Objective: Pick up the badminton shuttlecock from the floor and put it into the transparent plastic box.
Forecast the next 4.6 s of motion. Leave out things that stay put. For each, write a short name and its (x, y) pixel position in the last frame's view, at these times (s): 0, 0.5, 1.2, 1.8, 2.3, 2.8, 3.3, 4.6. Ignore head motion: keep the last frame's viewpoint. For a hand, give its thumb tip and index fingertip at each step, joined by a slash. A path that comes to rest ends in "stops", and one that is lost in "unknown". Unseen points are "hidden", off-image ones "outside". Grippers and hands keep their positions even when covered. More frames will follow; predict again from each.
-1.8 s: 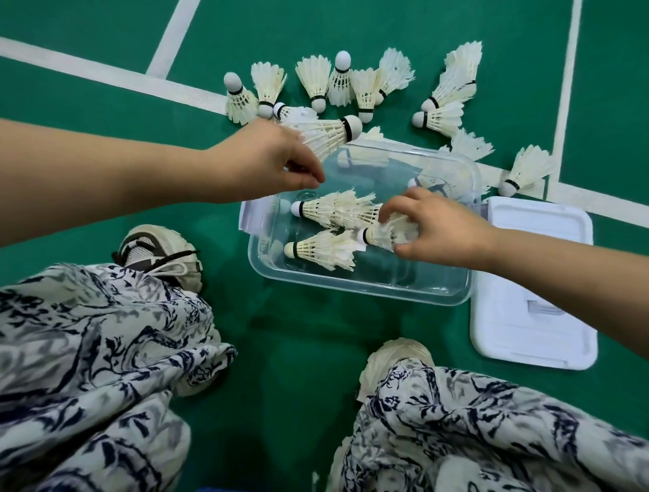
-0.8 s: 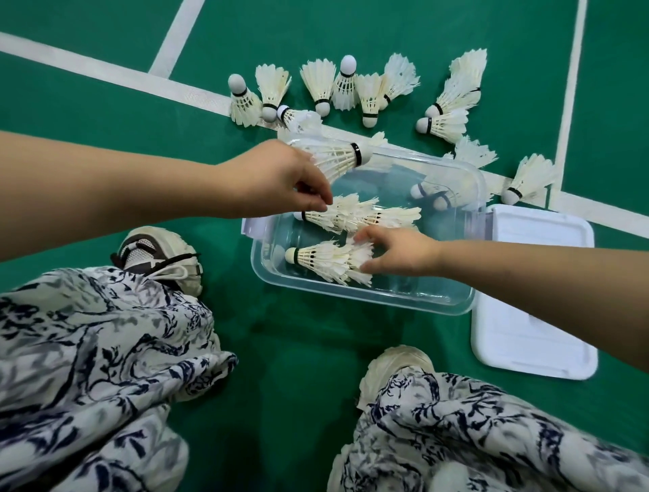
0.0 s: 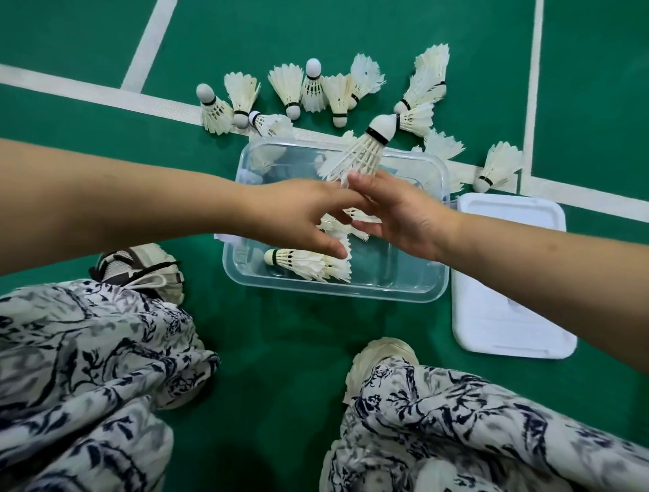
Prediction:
white feather shuttlecock: (363, 152) (373, 213) (352, 257) stops
white feather shuttlecock: (440, 149) (440, 149) (440, 149) (440, 149) (440, 149) (445, 144) (460, 91) (374, 240)
left hand: (348, 254)/(378, 208) (308, 241)/(330, 213) (313, 223)/(332, 196) (337, 221)/(357, 196) (335, 228)/(352, 201) (346, 227)/(365, 201) (352, 229)/(371, 202) (311, 272)/(322, 248)
right hand: (345, 179)/(336, 174) (373, 229)/(391, 205) (344, 273)/(353, 239) (430, 128)/(423, 134) (443, 164)/(461, 142) (454, 135)/(458, 139) (484, 73)/(494, 84) (385, 232)/(385, 237)

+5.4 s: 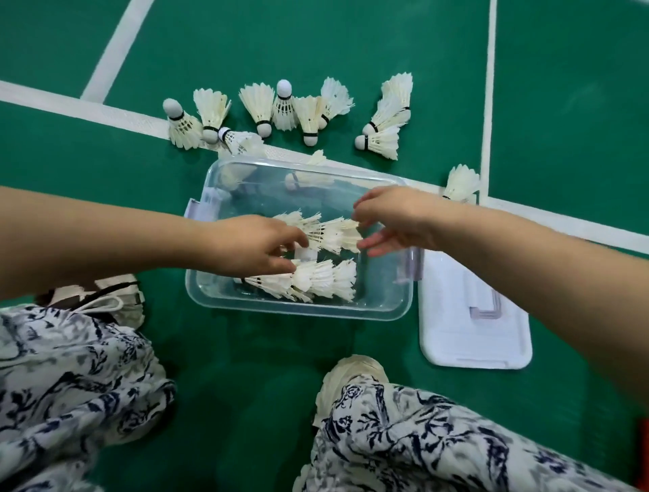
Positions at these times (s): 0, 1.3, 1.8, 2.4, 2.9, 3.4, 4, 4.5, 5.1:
white feather shuttlecock: hidden (387, 205) (428, 127) (327, 189) (313, 222) (353, 240) (357, 246) (366, 251) (366, 251)
white feather shuttlecock: hidden (406, 208) (442, 133) (400, 164) (362, 193) (378, 200) (370, 207) (357, 207) (324, 215)
left hand: (299, 266)/(309, 244) (312, 241)/(321, 225) (323, 226)/(335, 185) (334, 215)/(386, 119) (327, 228)/(332, 161) (353, 228)/(326, 220) (358, 248)/(325, 218) (341, 226)/(331, 169) (326, 202)/(312, 202)
right hand: (350, 217)/(348, 212) (401, 199)/(404, 201) (448, 120)/(453, 125) (348, 153)/(373, 173) (368, 176)/(361, 182) (389, 185)/(376, 184) (383, 197)/(367, 194) (371, 204)/(377, 196) (345, 199)/(341, 176)

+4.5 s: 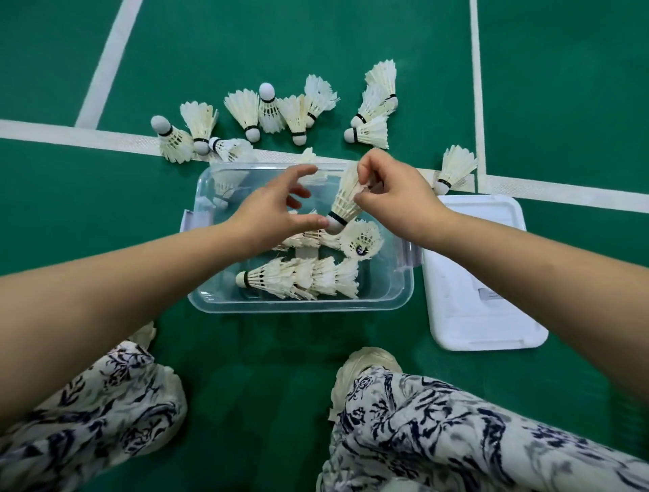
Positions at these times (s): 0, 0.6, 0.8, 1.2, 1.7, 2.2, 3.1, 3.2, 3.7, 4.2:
white feather shuttlecock: (347, 200) (316, 211) (338, 231) (344, 246) (333, 244) stops
white feather shuttlecock: (454, 168) (454, 168) (454, 168) (454, 168) (454, 168) (454, 168) (447, 170) (446, 169) (424, 130) (317, 186)
left hand: (333, 220)/(318, 165) (316, 198)/(301, 200) (338, 215)/(322, 218) (343, 234)/(320, 239) (343, 242)/(323, 239) (373, 202)/(348, 187) (404, 198)/(390, 191) (405, 198)/(392, 192) (370, 178)/(357, 152) (317, 210)/(304, 176)
right hand: (360, 195)/(364, 187) (333, 193)/(326, 170) (351, 195)/(343, 171) (369, 204)/(357, 187) (381, 203)/(368, 191) (410, 172)/(403, 163) (455, 160)/(461, 155) (451, 164)/(452, 163) (420, 116)/(433, 124) (313, 203)/(318, 199)

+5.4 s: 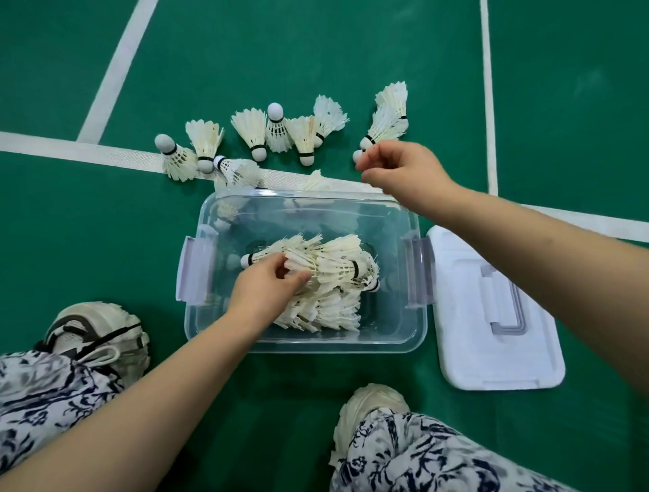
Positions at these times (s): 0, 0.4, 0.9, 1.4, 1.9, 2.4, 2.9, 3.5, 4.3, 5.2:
white feather shuttlecock: (382, 127) (382, 127) (381, 130) (369, 139) (360, 116) (310, 233) (231, 229) (289, 265) (281, 279) (281, 279)
white feather shuttlecock: (366, 155) (366, 155) (374, 159) (369, 167) (372, 158) (343, 248) (343, 205) (346, 218) (311, 246) (236, 229)
left hand: (308, 266)/(295, 260) (323, 208)/(304, 184) (339, 199)/(315, 157) (339, 207)/(316, 161) (344, 197)/(327, 129) (311, 224)/(293, 212) (234, 233)/(224, 242) (276, 261)/(272, 265) (303, 230)/(292, 157) (233, 226)/(227, 195)
right hand: (363, 175)/(356, 171) (392, 153)/(408, 123) (370, 153)/(400, 110) (379, 160)/(369, 148) (376, 153)/(365, 133) (351, 242)/(324, 241) (351, 212)/(329, 172) (355, 223)/(331, 182) (315, 249)/(285, 192) (304, 235)/(276, 188)

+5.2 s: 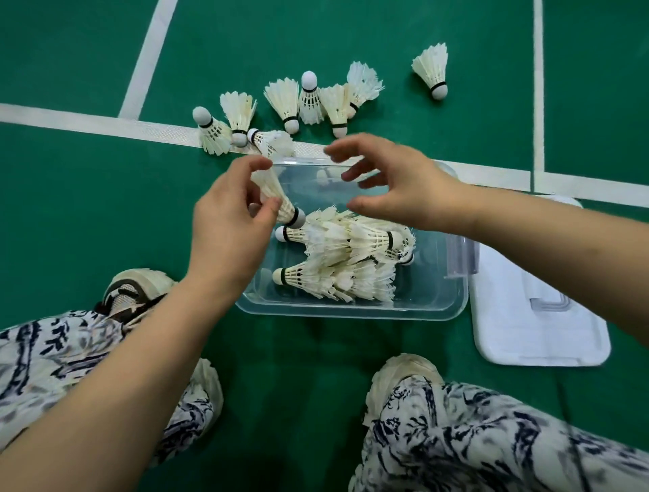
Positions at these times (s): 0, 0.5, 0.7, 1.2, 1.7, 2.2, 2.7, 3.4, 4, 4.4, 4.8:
white feather shuttlecock: (277, 198) (286, 231) (290, 231) (302, 249) (288, 250) stops
bright white feather shuttlecock: (271, 142) (271, 142) (271, 142) (271, 142) (271, 142) (271, 142) (271, 142) (271, 142) (275, 139) (269, 140) (261, 122)
cream feather shuttlecock: (238, 117) (238, 117) (238, 117) (238, 117) (238, 117) (238, 117) (238, 117) (238, 117) (235, 113) (240, 106) (246, 98)
white feather shuttlecock: (264, 173) (264, 173) (264, 173) (264, 173) (264, 173) (264, 173) (264, 173) (264, 173) (250, 165) (243, 162) (238, 143)
left hand: (276, 193)/(271, 161) (285, 220)/(288, 189) (290, 223)/(294, 196) (295, 246)/(295, 223) (297, 191)/(291, 183) (272, 167)/(257, 112) (276, 159)/(259, 94) (272, 162)/(261, 106) (265, 156)/(276, 126) (261, 141)/(268, 128) (250, 110)/(253, 105)
right hand: (346, 202)/(319, 153) (333, 259)/(304, 232) (341, 251)/(317, 222) (337, 255)/(311, 221) (341, 233)/(320, 201) (344, 246)/(322, 224) (335, 245)/(312, 222) (340, 254)/(318, 234) (335, 254)/(315, 239) (331, 254)/(311, 241) (320, 244)/(299, 232)

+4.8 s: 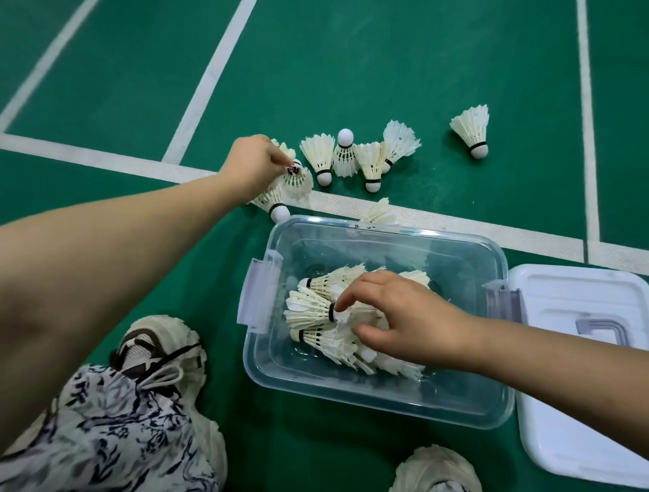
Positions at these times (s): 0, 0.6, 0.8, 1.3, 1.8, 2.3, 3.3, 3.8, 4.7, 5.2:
bright white feather shuttlecock: (296, 181) (306, 201) (318, 245) (335, 238) (324, 276) (333, 275) hidden hidden hidden hidden
cream feather shuttlecock: (283, 154) (273, 140) (278, 192) (255, 207) (272, 223) (288, 225) (353, 279) (340, 284) (327, 284) (330, 271)
white feather shuttlecock: (271, 201) (219, 251) (241, 313) (238, 301) (259, 302) (272, 313) (318, 309) (309, 300) (280, 284) (285, 281)
left hand: (286, 165)/(289, 160) (282, 173)/(298, 148) (293, 229)/(308, 194) (270, 229)/(277, 180) (287, 237)/(298, 190) (299, 243)/(311, 199) (338, 262)/(341, 252) (327, 255)/(328, 244) (298, 237)/(298, 228) (301, 236)/(302, 225)
right hand: (348, 319)/(326, 302) (332, 175)/(291, 215) (300, 207)/(281, 220) (332, 259)/(335, 207) (317, 288)/(323, 254) (333, 257)/(334, 224) (358, 281)/(372, 279) (356, 274)/(362, 277) (340, 285)/(358, 288) (333, 277)/(345, 274)

